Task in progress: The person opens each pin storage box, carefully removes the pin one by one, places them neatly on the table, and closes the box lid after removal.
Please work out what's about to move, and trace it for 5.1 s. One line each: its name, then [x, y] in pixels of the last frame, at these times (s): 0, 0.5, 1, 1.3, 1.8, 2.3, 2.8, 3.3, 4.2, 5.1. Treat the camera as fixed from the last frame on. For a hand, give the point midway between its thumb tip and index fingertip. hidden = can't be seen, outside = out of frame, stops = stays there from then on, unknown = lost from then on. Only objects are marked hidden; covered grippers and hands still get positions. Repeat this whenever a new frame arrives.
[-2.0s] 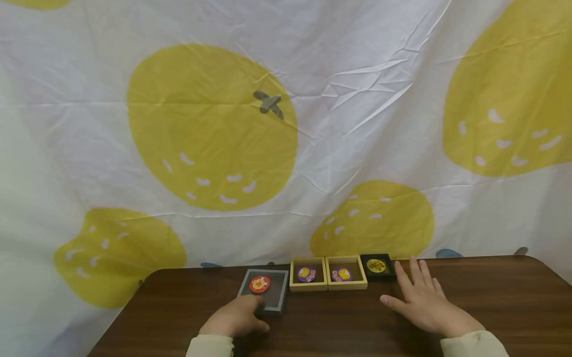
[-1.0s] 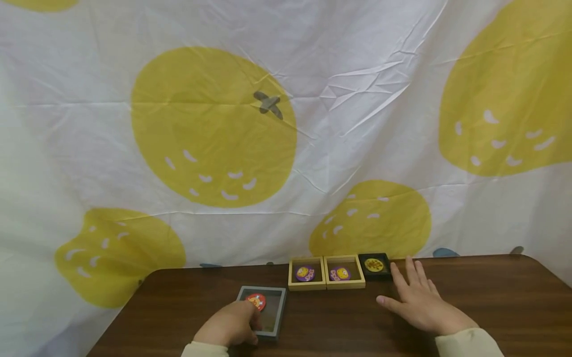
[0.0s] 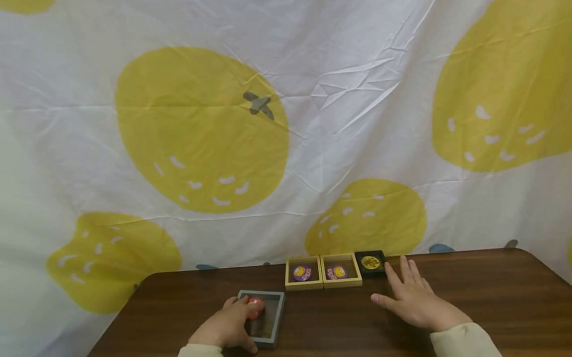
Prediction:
gray hinged display box with clear panels: [259, 317] [265, 319] [273, 319] [281, 319] [293, 319] [296, 320] [300, 321] [311, 321] [322, 326] [329, 330]
round red pin with yellow design: [255, 305] [260, 307] [269, 308] [276, 308] [287, 310] [290, 310] [294, 310] [304, 311] [316, 315] [320, 320]
left hand: [258, 316] [265, 320] [279, 319] [285, 318] [297, 320] [301, 317] [299, 322] [305, 324] [308, 337] [301, 331]

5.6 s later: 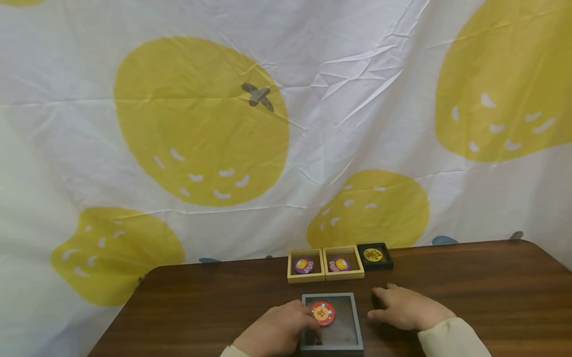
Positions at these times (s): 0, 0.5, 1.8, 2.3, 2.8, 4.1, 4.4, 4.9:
gray hinged display box with clear panels: [331, 322] [330, 323] [322, 325] [327, 333] [329, 334] [334, 334] [336, 332] [338, 331]
round red pin with yellow design: [323, 313] [321, 313] hidden hidden hidden [330, 345] [331, 342] [331, 340]
left hand: [301, 326] [300, 327] [325, 350] [343, 356] [340, 342] [337, 318] [334, 313] [335, 313]

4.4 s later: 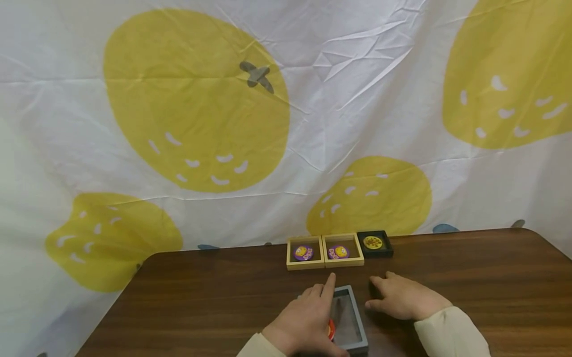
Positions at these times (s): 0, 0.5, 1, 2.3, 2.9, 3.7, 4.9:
gray hinged display box with clear panels: [335, 319] [337, 319] [339, 315] [345, 309] stops
round red pin with yellow design: [330, 329] [330, 328] [330, 324] [334, 320] [336, 320] [337, 322] hidden
left hand: [334, 301] [334, 301] [336, 294] [337, 288] [339, 289] [331, 289] [339, 292]
right hand: [356, 283] [354, 289] [351, 289] [354, 287] [352, 284] [342, 286] [336, 286]

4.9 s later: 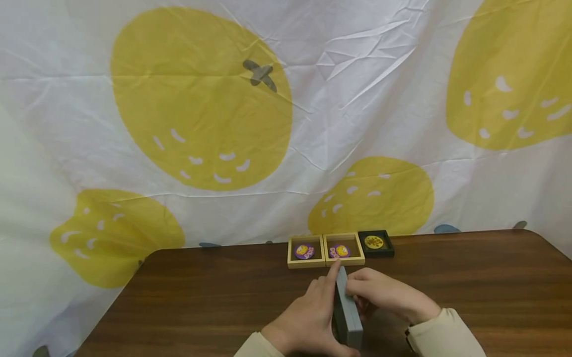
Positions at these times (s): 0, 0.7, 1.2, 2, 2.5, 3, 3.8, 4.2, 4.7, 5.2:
gray hinged display box with clear panels: [346, 312] [345, 312] [346, 312] [351, 313] [352, 313] [354, 313] [365, 323] [367, 324] [365, 323] [356, 325]
round red pin with yellow design: hidden hidden hidden [352, 325] [354, 326] [355, 325] hidden hidden [364, 337] [359, 334]
right hand: [338, 287] [335, 288] [336, 288] [341, 287] [342, 285] [340, 270] [379, 295] [379, 298] [368, 291] [349, 323]

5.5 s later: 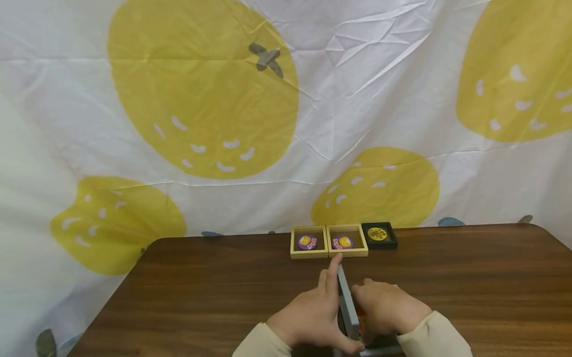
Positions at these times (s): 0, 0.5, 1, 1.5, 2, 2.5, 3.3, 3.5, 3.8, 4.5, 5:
gray hinged display box with clear panels: [359, 318] [360, 318] [368, 316] stops
round red pin with yellow design: [362, 325] [363, 322] [382, 287] [440, 261] [476, 258] [504, 260] [476, 271] [470, 279] [470, 283] [470, 284] [472, 287]
right hand: [348, 314] [351, 311] [366, 284] [415, 259] [443, 255] [470, 255] [452, 264] [449, 271] [448, 274] [447, 274] [442, 269]

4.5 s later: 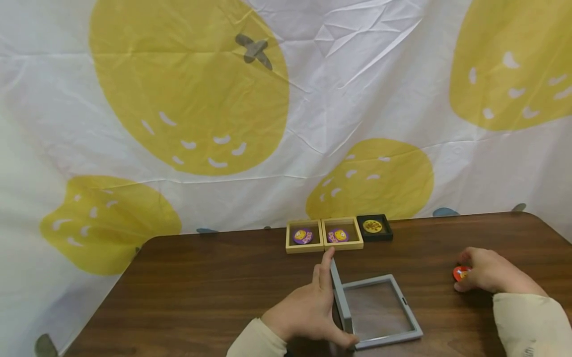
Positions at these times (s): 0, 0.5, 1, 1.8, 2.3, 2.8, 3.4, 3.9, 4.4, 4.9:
gray hinged display box with clear panels: [365, 307] [365, 308] [353, 308] [320, 294] [313, 286] [313, 285] [276, 283] [256, 281] [247, 281] [238, 279]
left hand: [337, 282] [338, 281] [324, 280] [284, 268] [281, 246] [290, 240] [261, 238] [239, 237] [227, 238] [217, 235]
right hand: [441, 265] [437, 261] [435, 258] [434, 256] [401, 241] [395, 245] [396, 247] stops

